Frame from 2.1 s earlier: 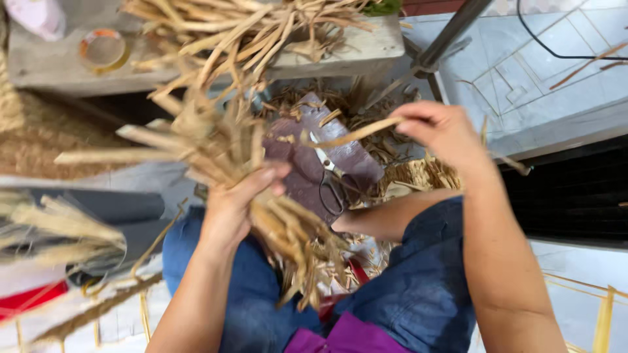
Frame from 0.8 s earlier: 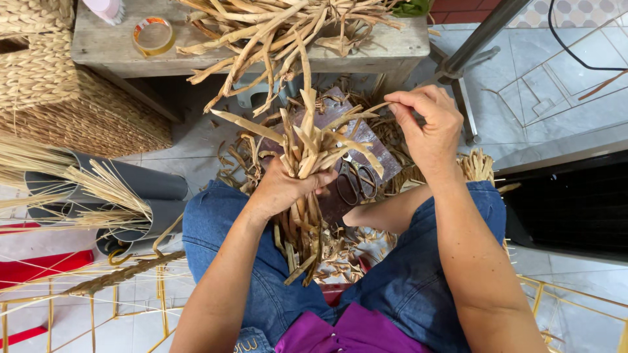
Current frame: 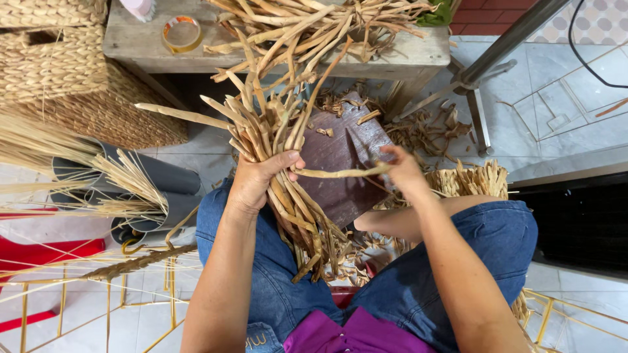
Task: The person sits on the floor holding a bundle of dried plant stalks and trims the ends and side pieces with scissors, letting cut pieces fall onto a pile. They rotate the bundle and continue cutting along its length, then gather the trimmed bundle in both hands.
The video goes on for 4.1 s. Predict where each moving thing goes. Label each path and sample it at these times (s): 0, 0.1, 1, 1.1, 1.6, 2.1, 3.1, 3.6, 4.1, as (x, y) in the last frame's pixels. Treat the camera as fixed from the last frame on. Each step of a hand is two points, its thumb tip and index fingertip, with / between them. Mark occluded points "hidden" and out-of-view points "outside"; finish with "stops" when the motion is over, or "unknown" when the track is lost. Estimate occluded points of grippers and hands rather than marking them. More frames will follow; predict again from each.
bundle of dried plant stalks: (276, 176) (273, 175) (286, 175) (280, 170) (248, 160) (255, 168) (136, 204) (151, 204) (145, 204)
metal scissors: (378, 162) (391, 161) (384, 166) (394, 161) (385, 200) (394, 191) (344, 199) (307, 169) (360, 179)
long curved dried stalk: hidden hidden hidden hidden hidden hidden (279, 123) (279, 123) (302, 111)
left hand: (295, 154)/(292, 140) (293, 152)/(290, 139) (312, 155)/(307, 144) (302, 150)/(297, 139) (249, 132)/(253, 128) (256, 140)/(260, 135) (122, 176)/(112, 172) (159, 175)/(142, 169) (151, 177)/(135, 174)
right hand: (378, 167)/(377, 147) (393, 155)/(392, 129) (379, 185)/(379, 153) (384, 177)/(383, 155) (378, 212)/(375, 199) (405, 207)/(380, 183) (337, 211)/(344, 192) (307, 194)/(318, 160) (358, 198)/(353, 176)

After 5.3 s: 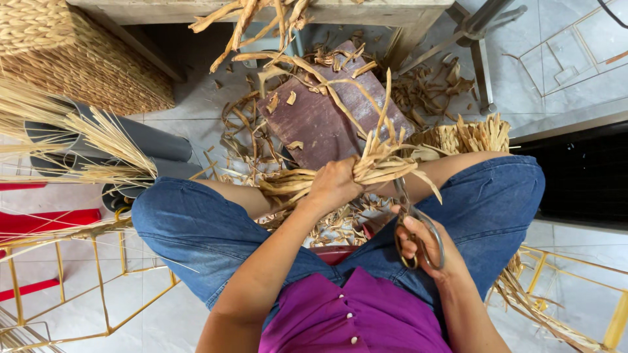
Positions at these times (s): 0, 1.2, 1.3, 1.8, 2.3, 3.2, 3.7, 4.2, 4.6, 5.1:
bundle of dried plant stalks: (345, 175) (248, 193) (246, 194) (261, 196) (272, 187) (286, 187) (277, 162) (261, 185) (263, 183) (235, 180)
metal scissors: (407, 211) (393, 200) (392, 212) (365, 219) (375, 215) (366, 195) (407, 209) (377, 207) (325, 168) (380, 169)
left hand: (365, 184)/(360, 165) (261, 197)/(257, 178) (248, 196)/(245, 180) (275, 199)/(273, 186) (287, 184)/(284, 172) (300, 184)/(302, 162) (292, 139)/(290, 125) (269, 175)/(279, 164) (276, 178)/(283, 169) (240, 173)/(241, 161)
right hand: (408, 219)/(394, 210) (391, 205)/(379, 201) (390, 227)/(379, 213) (370, 239)/(350, 223) (375, 234)/(365, 227) (356, 223)/(358, 197) (390, 233)/(394, 213) (365, 224)/(360, 194) (320, 191)/(313, 170) (360, 167)/(366, 150)

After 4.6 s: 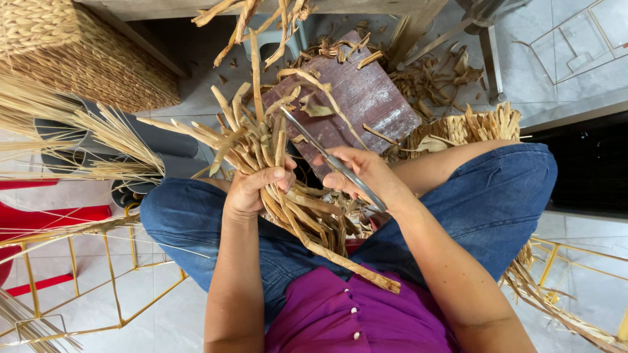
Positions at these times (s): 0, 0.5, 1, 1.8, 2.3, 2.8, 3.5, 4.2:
bundle of dried plant stalks: (269, 176) (240, 174) (237, 176) (350, 160) (314, 162) (315, 168) (318, 167) (199, 205)
metal scissors: (331, 161) (386, 161) (366, 132) (448, 144) (431, 177) (391, 176) (413, 180) (382, 195)
long curved dried stalk: (332, 100) (332, 100) (308, 79) (281, 96) stops
left hand: (281, 171)/(288, 162) (246, 168)/(247, 155) (249, 162)/(242, 151) (369, 177)/(374, 147) (335, 151)/(335, 145) (341, 160)/(338, 150) (342, 168)/(340, 155) (185, 226)/(173, 218)
right hand: (325, 184)/(318, 163) (366, 160)/(372, 143) (367, 149)/(373, 127) (431, 186)/(419, 162) (406, 179)/(417, 145) (381, 198)/(395, 167) (394, 197)/(398, 178) (376, 216)/(368, 199)

